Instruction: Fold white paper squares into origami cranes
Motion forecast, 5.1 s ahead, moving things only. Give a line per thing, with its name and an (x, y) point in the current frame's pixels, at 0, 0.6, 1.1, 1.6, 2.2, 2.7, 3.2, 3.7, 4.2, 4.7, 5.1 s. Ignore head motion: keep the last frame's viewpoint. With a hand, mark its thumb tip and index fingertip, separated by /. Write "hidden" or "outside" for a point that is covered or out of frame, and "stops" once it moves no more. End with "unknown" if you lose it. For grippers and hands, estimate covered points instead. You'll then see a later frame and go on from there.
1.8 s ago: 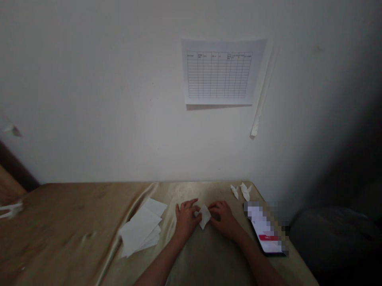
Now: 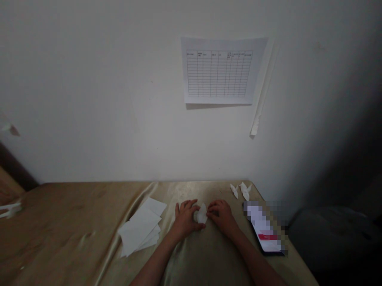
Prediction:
left hand: (203, 230)/(201, 210) (204, 230)/(201, 210) (200, 212)/(203, 208) (201, 209)/(202, 207) (202, 213)/(203, 210) unknown

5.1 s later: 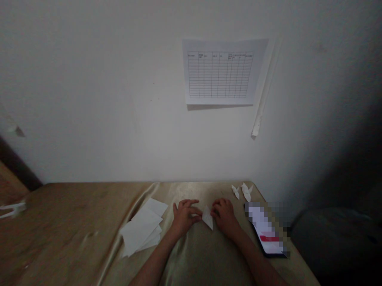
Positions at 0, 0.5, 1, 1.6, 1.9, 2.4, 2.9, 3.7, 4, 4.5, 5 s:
right hand: (213, 212)/(211, 213) (213, 213)/(211, 213) (211, 214)/(210, 214) (210, 216)/(210, 214) (205, 220)/(209, 214) (208, 231)/(209, 215) (211, 211)/(210, 211) stops

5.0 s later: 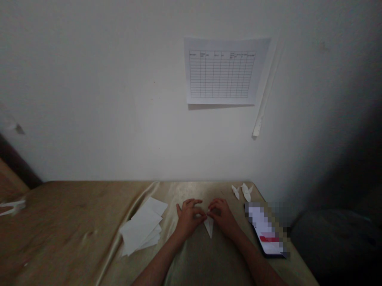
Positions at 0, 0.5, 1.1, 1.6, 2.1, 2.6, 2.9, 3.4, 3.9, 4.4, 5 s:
left hand: (206, 218)/(206, 218) (206, 217)/(206, 217) (205, 217)/(206, 218) (201, 213)/(202, 213) (200, 217)/(202, 216) (201, 219)/(204, 216) (201, 215)/(204, 213) (202, 222)/(203, 214) (203, 232)/(203, 214) (203, 240)/(203, 214) (200, 222)/(203, 214)
right hand: (208, 212)/(209, 213) (207, 213)/(209, 214) (209, 209)/(208, 212) (210, 214)/(209, 214) (209, 216)/(208, 213) (208, 216)/(208, 215) (209, 215)/(208, 213) (208, 222)/(207, 215) (209, 225)/(207, 215) (208, 230)/(207, 215) (207, 231)/(208, 214)

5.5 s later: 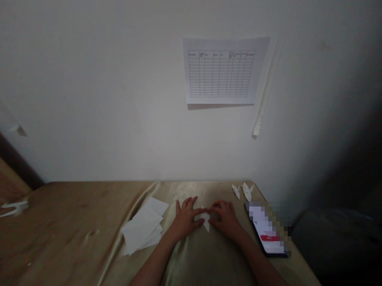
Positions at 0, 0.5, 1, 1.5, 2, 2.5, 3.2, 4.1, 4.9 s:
partly folded white origami paper: (205, 219) (204, 219) (203, 211) (211, 207) (206, 212) (206, 214) stops
left hand: (202, 223)/(207, 210) (202, 222)/(204, 212) (202, 215)/(202, 208) (198, 212)/(200, 203) (200, 212)/(200, 208) (200, 214)/(202, 207) (200, 213)/(204, 210) (200, 218)/(203, 212) (201, 218)/(204, 212)
right hand: (211, 220)/(207, 212) (210, 220)/(207, 214) (209, 217)/(209, 216) (217, 210)/(216, 212) (211, 215)/(209, 217) (211, 214)/(208, 212) (211, 213)/(207, 211) (210, 214)/(207, 211) (210, 210)/(209, 212)

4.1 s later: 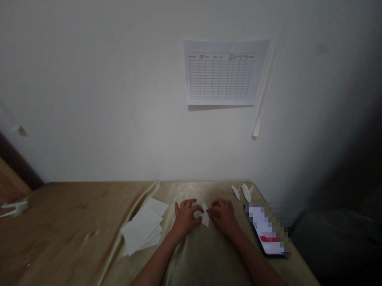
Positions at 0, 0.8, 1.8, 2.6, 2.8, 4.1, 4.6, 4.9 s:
left hand: (200, 219)/(203, 213) (201, 219)/(204, 213) (204, 223)/(205, 214) (205, 223)/(204, 214) (204, 220)/(204, 214) (204, 212)/(203, 209) stops
right hand: (210, 215)/(207, 212) (210, 211)/(209, 213) (212, 223)/(208, 219) (213, 217)/(208, 214) (213, 216)/(208, 213) (209, 210)/(208, 209) stops

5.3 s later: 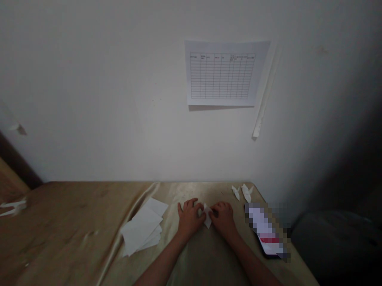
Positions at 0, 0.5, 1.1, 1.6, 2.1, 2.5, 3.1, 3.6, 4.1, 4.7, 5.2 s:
left hand: (203, 215)/(203, 211) (203, 214)/(204, 210) (202, 214)/(203, 209) (202, 215)/(204, 210) (204, 221)/(204, 210) (208, 229)/(204, 209) (207, 230)/(204, 210) (207, 231)/(204, 210) (208, 231)/(204, 210) (207, 226)/(204, 215) (205, 213)/(205, 209)

